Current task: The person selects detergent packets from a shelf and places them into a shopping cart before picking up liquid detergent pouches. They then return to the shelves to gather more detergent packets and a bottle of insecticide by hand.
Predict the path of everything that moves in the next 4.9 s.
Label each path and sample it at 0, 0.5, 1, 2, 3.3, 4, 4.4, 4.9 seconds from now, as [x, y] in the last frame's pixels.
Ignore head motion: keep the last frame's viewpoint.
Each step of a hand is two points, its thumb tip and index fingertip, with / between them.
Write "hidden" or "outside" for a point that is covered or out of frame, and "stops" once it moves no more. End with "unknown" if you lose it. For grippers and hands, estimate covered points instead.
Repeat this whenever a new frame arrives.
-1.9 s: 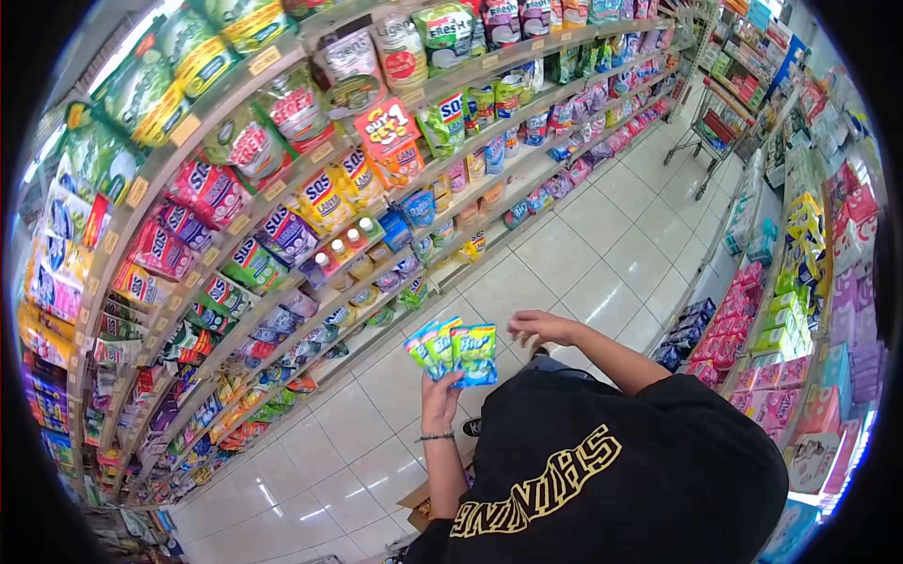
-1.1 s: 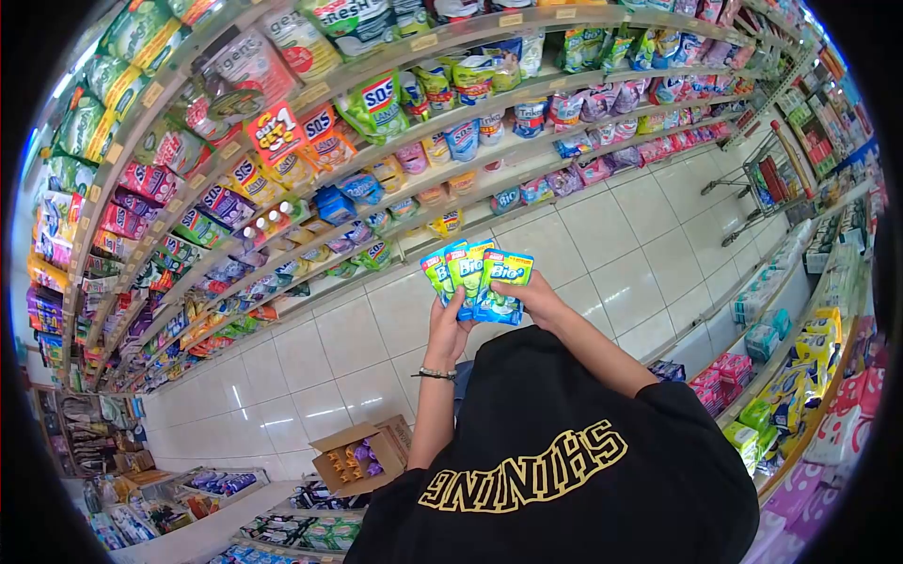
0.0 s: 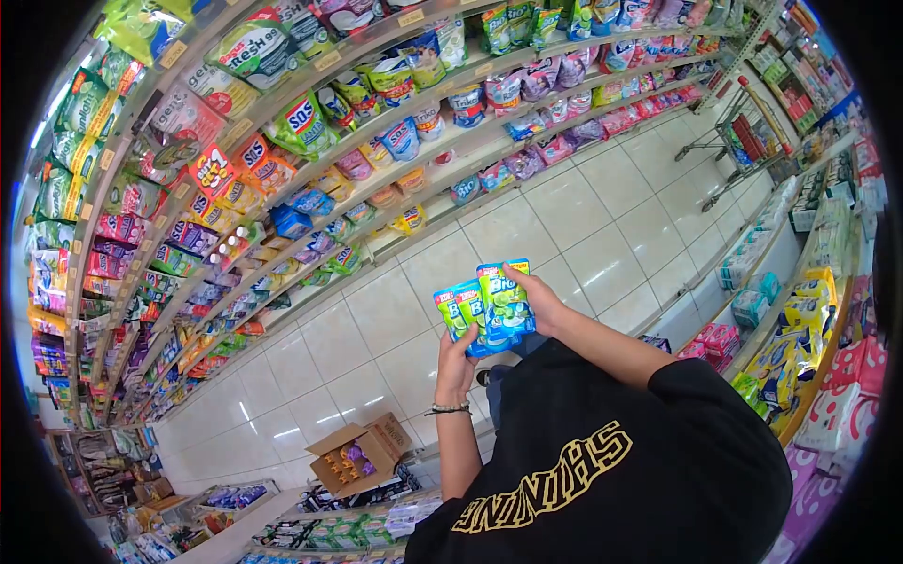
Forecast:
bunch of green and blue Bio+ pouches: [485, 309] [577, 220] [643, 180] [653, 163] [643, 146] [654, 142] [646, 149] [641, 154]
left hand: [471, 324]/[473, 310] [571, 234]/[564, 226] [639, 190]/[631, 186] [664, 179]/[649, 168] [644, 165]/[631, 156] [651, 153]/[639, 147] [649, 157]/[632, 154] [650, 171]/[630, 162]
right hand: [505, 265]/[486, 279] [595, 174]/[572, 191] [661, 145]/[638, 155] [662, 137]/[646, 140] [661, 152]/[642, 153] [669, 148]/[651, 145] [653, 158]/[641, 157] [648, 164]/[639, 163]

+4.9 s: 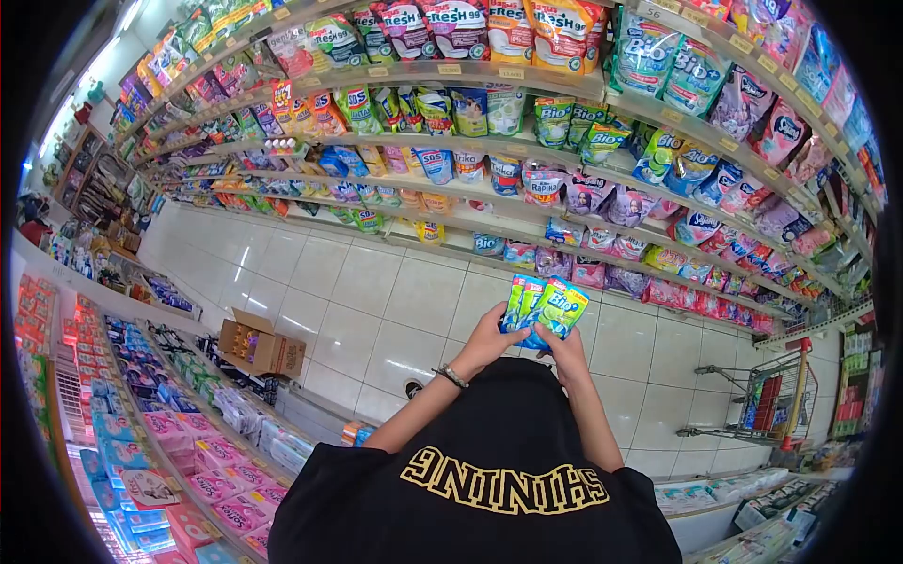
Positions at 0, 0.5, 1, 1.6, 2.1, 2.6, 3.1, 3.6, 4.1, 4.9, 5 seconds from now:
bunch of green and blue Bio+ pouches: [543, 312] [548, 306] [532, 285] [511, 240] [517, 267] [514, 247] [520, 241] [516, 225] [523, 203] [518, 157] [518, 149]
left hand: [530, 331]/[526, 310] [532, 317]/[531, 300] [522, 306]/[514, 282] [499, 259]/[494, 244] [506, 276]/[502, 265] [503, 255]/[500, 246] [507, 251]/[506, 235] [504, 236]/[501, 223] [512, 215]/[512, 205] [516, 173]/[521, 156] [518, 159]/[520, 143]
right hand: [538, 325]/[539, 318] [544, 321]/[546, 313] [528, 305]/[535, 292] [506, 264]/[515, 249] [516, 283]/[523, 278] [511, 264]/[521, 255] [515, 257]/[524, 247] [509, 242]/[517, 230] [515, 215]/[521, 210] [521, 163]/[527, 142] [525, 154]/[532, 135]

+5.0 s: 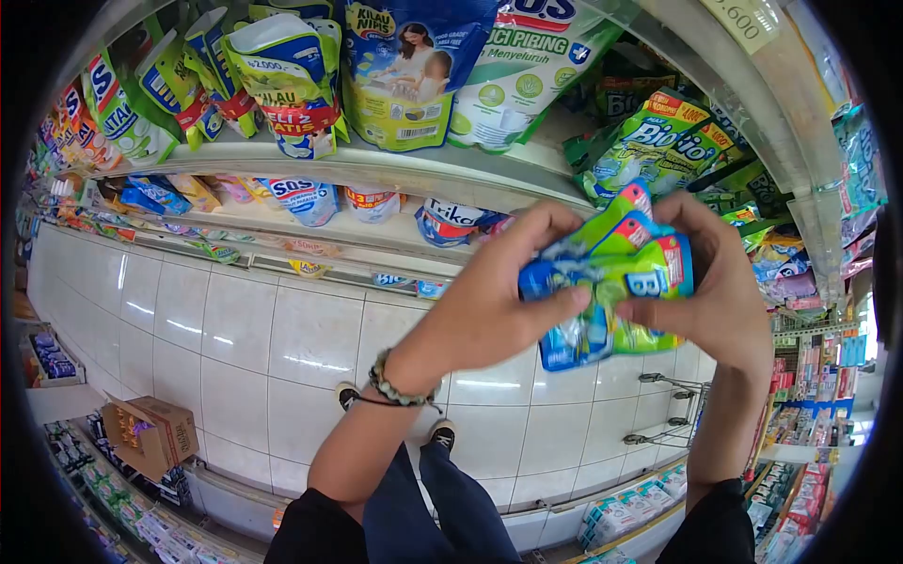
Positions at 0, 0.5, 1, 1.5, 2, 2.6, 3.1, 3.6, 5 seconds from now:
bunch of green and blue Bio+ pouches: [607, 282] [643, 209] [586, 118] [592, 77] [580, 71] [577, 90] [577, 96] [577, 96] [593, 101]
dark green Bio refill pouch: [691, 152] [691, 152] [691, 152] [691, 152] [691, 152] [691, 152] [645, 123] [651, 140] [645, 154]
left hand: [588, 303]/[587, 232] [575, 79]/[555, 90] [560, 96]/[542, 89] [579, 173]/[552, 82] [592, 156]/[574, 98] [594, 156]/[567, 101] [612, 175]/[591, 144] [626, 175]/[597, 117] [632, 175]/[597, 129]
right hand: [622, 303]/[642, 224] [667, 208]/[699, 155] [613, 128]/[623, 77] [609, 99]/[622, 41] [593, 51]/outside [601, 77]/[609, 13] [670, 117]/[688, 79] [692, 131]/[699, 71] [646, 17]/outside

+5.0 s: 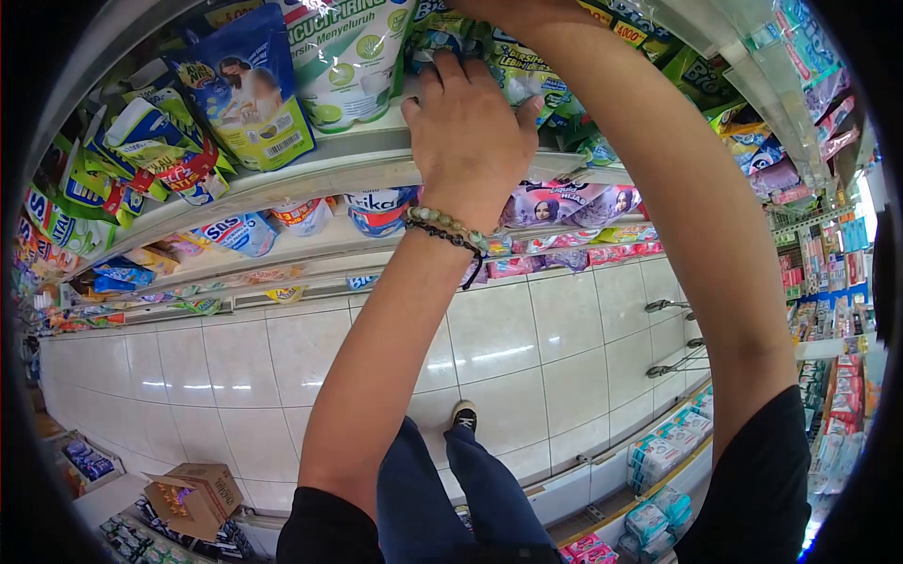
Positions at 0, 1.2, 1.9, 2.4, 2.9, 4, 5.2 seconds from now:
bunch of green and blue Bio+ pouches: hidden hidden hidden [726, 315] [726, 315] [739, 361] [735, 363]
light green SOS pouch: hidden hidden [732, 321] [732, 321] [732, 321] [738, 322] [793, 295]
left hand: [527, 101]/[470, 67] [420, 484]/[413, 468] [727, 286]/[723, 280] [792, 310]/[791, 308] [786, 310]/[786, 307] [790, 320]/[785, 320] [792, 317]/[783, 315]
right hand: outside [718, 487]/[721, 471] [842, 383]/[838, 366] [776, 328]/[773, 326] [733, 316]/[731, 317] [728, 313]/[731, 315] [785, 318]/[784, 309]

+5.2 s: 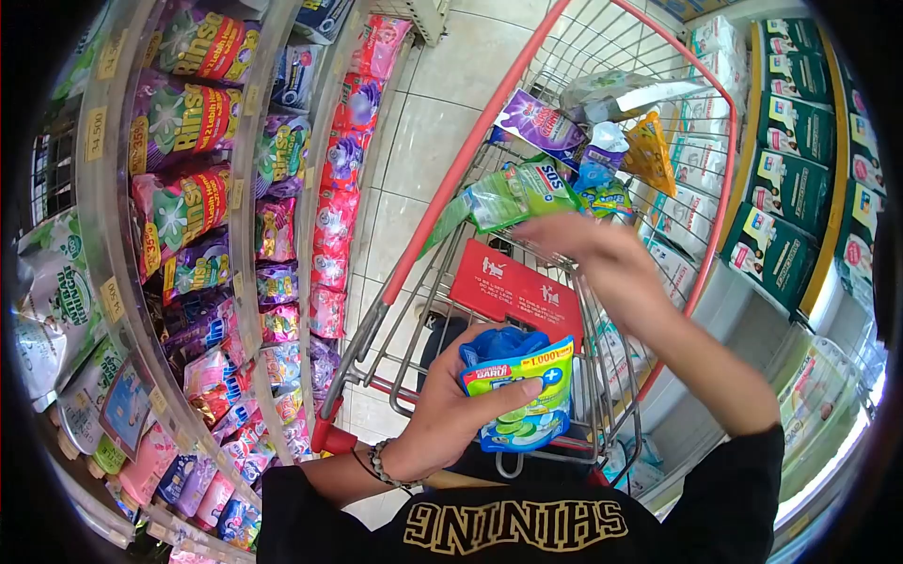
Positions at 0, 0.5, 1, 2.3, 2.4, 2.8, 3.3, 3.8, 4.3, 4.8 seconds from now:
bunch of green and blue Bio+ pouches: [519, 389] [533, 404] [546, 415] [539, 414] [540, 416] [552, 430] [538, 438] [519, 430] [504, 438] [492, 439]
light green SOS pouch: [519, 195] [519, 195] [519, 195] [495, 204] [493, 201] [509, 222] stops
flat green Baygon packet: [446, 224] [456, 222] [556, 192] [514, 201] [509, 195] [523, 242] [517, 225] stops
left hand: [537, 383]/[522, 329] [545, 405]/[530, 351] [552, 427]/[544, 372] [552, 430]/[542, 371] [553, 429]/[543, 373] [551, 442]/[546, 383] [556, 433]/[546, 377] [550, 428]/[539, 373] [544, 436]/[523, 378] [539, 441]/[521, 383]
right hand: [576, 293]/[537, 253] [445, 239]/[458, 234] [578, 178]/[582, 181] [523, 213]/[522, 190] [526, 210]/[523, 179] [550, 258]/[543, 243] [531, 255]/[520, 233] [538, 190]/[554, 170] [531, 164]/[560, 168] [535, 158]/[531, 163]

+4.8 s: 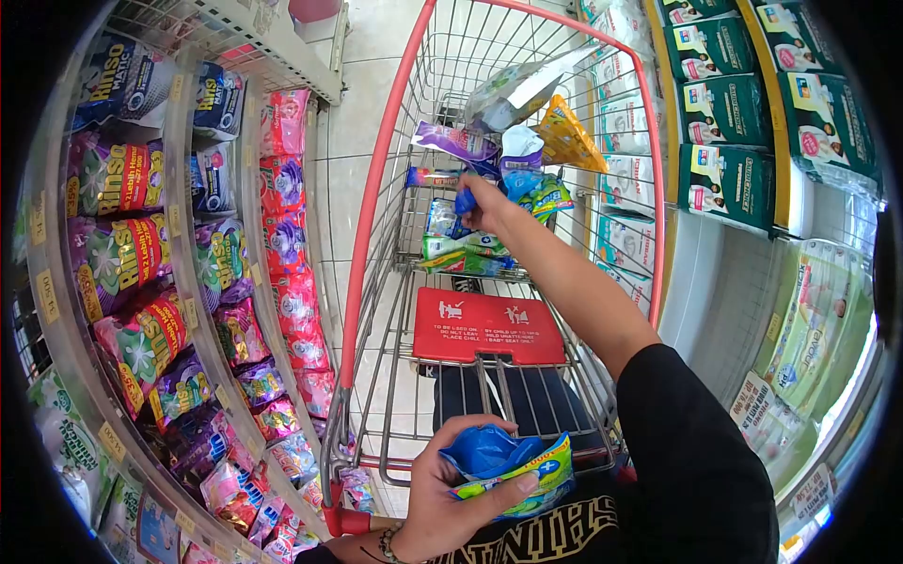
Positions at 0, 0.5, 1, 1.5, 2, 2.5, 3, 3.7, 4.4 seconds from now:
bunch of green and blue Bio+ pouches: [511, 470] [510, 466] [506, 461] [506, 460] [505, 490] outside outside outside outside
blue pack of multicolored balls: [440, 179] [440, 179] [432, 187] [436, 192] [438, 217] outside outside outside outside
left hand: [528, 479]/[492, 428] [537, 475]/[499, 421] [535, 470]/[495, 417] [523, 465]/[477, 418] [534, 508]/[497, 448] outside outside outside outside
right hand: [456, 187]/[455, 192] [458, 213]/[443, 192] [439, 214]/[429, 194] [434, 215]/[429, 199] [464, 230]/[438, 200] [600, 468]/[567, 407] outside outside outside

